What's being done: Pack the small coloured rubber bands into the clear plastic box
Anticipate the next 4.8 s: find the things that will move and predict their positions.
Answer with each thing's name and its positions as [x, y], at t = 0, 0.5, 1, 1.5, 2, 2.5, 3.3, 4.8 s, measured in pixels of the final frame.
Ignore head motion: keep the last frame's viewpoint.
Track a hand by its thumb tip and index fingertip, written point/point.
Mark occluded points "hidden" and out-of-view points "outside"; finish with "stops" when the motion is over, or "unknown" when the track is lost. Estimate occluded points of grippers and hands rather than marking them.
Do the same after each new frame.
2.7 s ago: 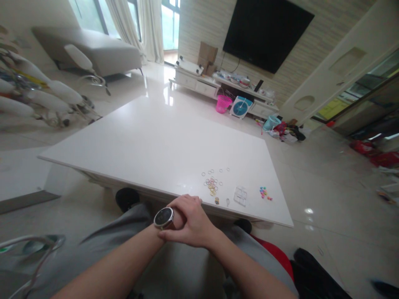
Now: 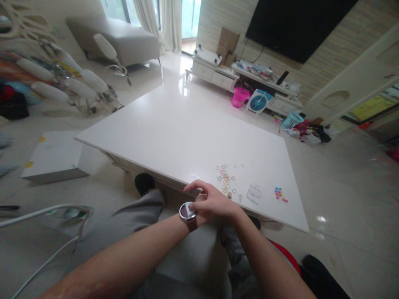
left hand: [230, 194]/[232, 186] [216, 194]/[215, 187] [215, 204]/[218, 204] [213, 200]/[216, 196] [221, 196]/[226, 184] [210, 192]/[213, 184] [204, 189]/[206, 182] [208, 191]/[208, 185]
right hand: [190, 206]/[185, 192] [193, 203]/[186, 193] [210, 178]/[207, 177] [235, 196]/[234, 192] [238, 178]/[237, 171] [228, 172]/[229, 165] [218, 178]/[216, 172] [223, 183]/[222, 175]

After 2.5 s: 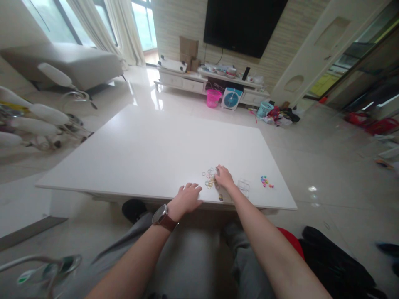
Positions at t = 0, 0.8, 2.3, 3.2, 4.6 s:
right hand: [216, 175]/[215, 168] [207, 184]/[204, 178] [213, 187]/[211, 179] [207, 190]/[205, 174] [212, 175]/[213, 173]

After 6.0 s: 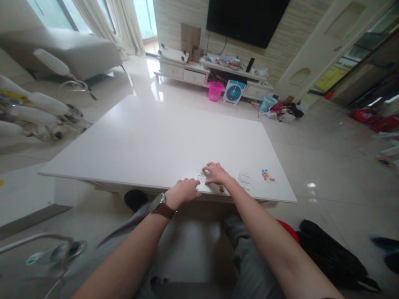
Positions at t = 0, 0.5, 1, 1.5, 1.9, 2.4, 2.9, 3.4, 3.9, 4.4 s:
right hand: [206, 185]/[203, 172] [210, 173]/[207, 172] [212, 164]/[210, 164] [207, 183]/[205, 168] [210, 175]/[206, 174] [219, 164]/[219, 156] [218, 164]/[219, 157] [203, 175]/[203, 170] [205, 172]/[202, 173] [211, 164]/[209, 163]

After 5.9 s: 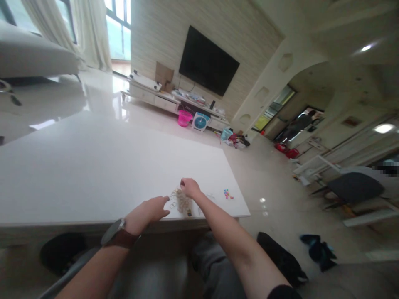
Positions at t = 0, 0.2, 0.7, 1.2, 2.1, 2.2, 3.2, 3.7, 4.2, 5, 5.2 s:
right hand: [183, 186]/[181, 186] [192, 191]/[190, 191] [197, 212]/[194, 209] [186, 203]/[185, 200] [182, 200]/[180, 200] [183, 200]/[180, 199] [176, 257]/[177, 257] unknown

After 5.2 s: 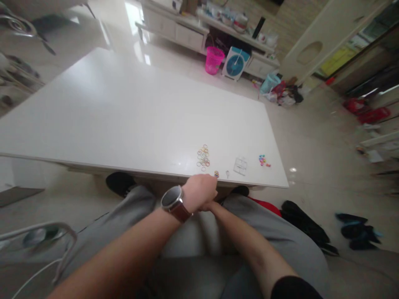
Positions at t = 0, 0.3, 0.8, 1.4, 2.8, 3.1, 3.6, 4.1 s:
clear plastic box: [241, 166] [241, 166] [241, 166] [238, 167] [222, 164] stops
left hand: [214, 190]/[212, 187] [198, 171]/[194, 169] [193, 159]/[196, 162] [205, 160]/[205, 163] [216, 172]/[214, 175] [203, 152]/[204, 154] [203, 162]/[205, 166] [204, 165]/[204, 168]
right hand: [198, 207]/[198, 206] [212, 196]/[209, 195] [219, 163]/[215, 160] [237, 165]/[238, 160] [225, 169]/[221, 161] stops

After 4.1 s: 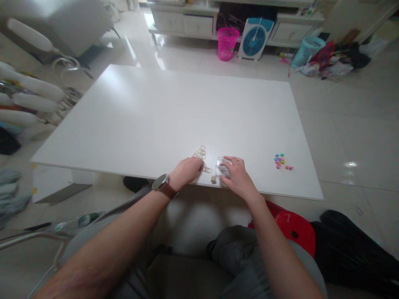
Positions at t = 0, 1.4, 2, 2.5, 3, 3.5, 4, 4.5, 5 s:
left hand: [198, 169]/[200, 172] [215, 166]/[217, 167] [219, 169]/[218, 166] [217, 169]/[219, 164] [195, 158]/[197, 159] [195, 166]/[197, 168] [196, 161]/[198, 163] [198, 161]/[199, 165] [211, 160]/[211, 161]
right hand: [223, 175]/[218, 166] [219, 167]/[216, 167] [219, 167]/[217, 166] [219, 169]/[216, 167] [225, 166]/[222, 165] stops

